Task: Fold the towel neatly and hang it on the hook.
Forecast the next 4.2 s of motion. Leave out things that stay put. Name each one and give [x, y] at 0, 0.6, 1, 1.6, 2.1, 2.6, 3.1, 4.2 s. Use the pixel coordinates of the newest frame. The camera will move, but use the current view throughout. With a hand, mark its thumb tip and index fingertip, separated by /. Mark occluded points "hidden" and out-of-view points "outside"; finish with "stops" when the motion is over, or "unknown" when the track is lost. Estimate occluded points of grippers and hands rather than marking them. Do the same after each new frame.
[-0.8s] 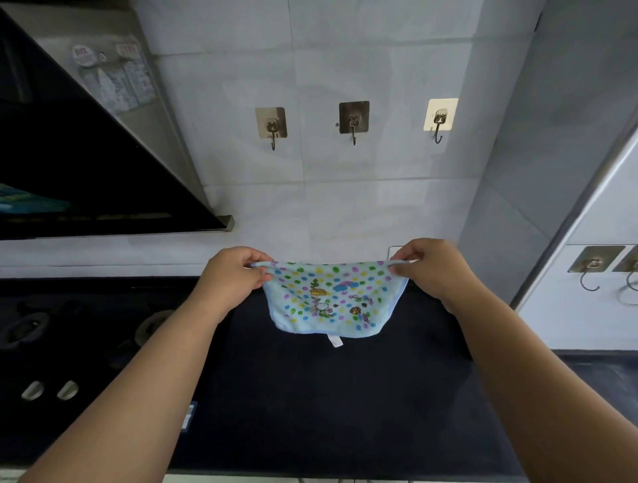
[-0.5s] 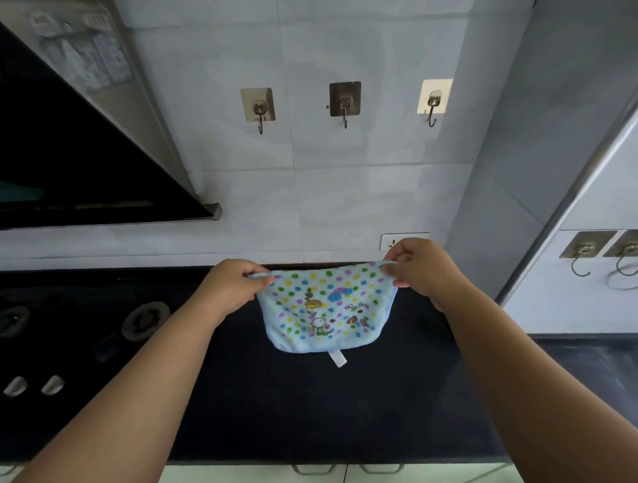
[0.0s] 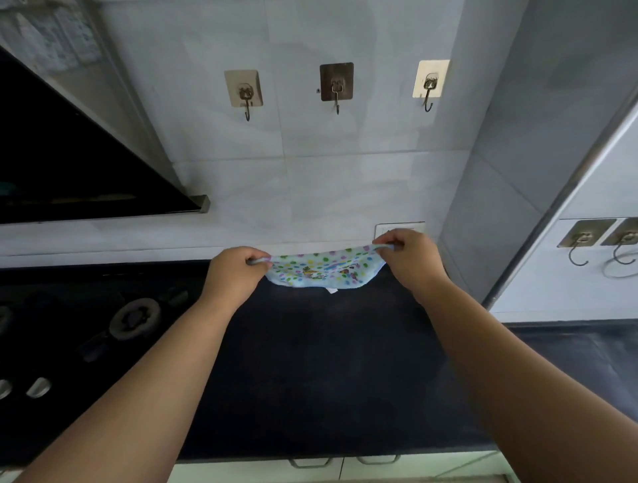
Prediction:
light blue polka-dot towel: [325, 269] [325, 377] [325, 371] [325, 365] [321, 332] [332, 192] [341, 130] [347, 138]
left hand: [267, 260]/[270, 258] [280, 410]/[280, 414] [271, 355]/[274, 341] [289, 406]/[297, 387] [287, 325]/[287, 321] [279, 165]/[299, 170] [285, 107]/[310, 97] [344, 121]/[341, 100]
right hand: [385, 248]/[375, 243] [383, 399]/[378, 399] [374, 354]/[367, 347] [370, 405]/[362, 391] [369, 327]/[364, 327] [386, 173]/[372, 173] [389, 105]/[362, 101] [356, 116]/[355, 112]

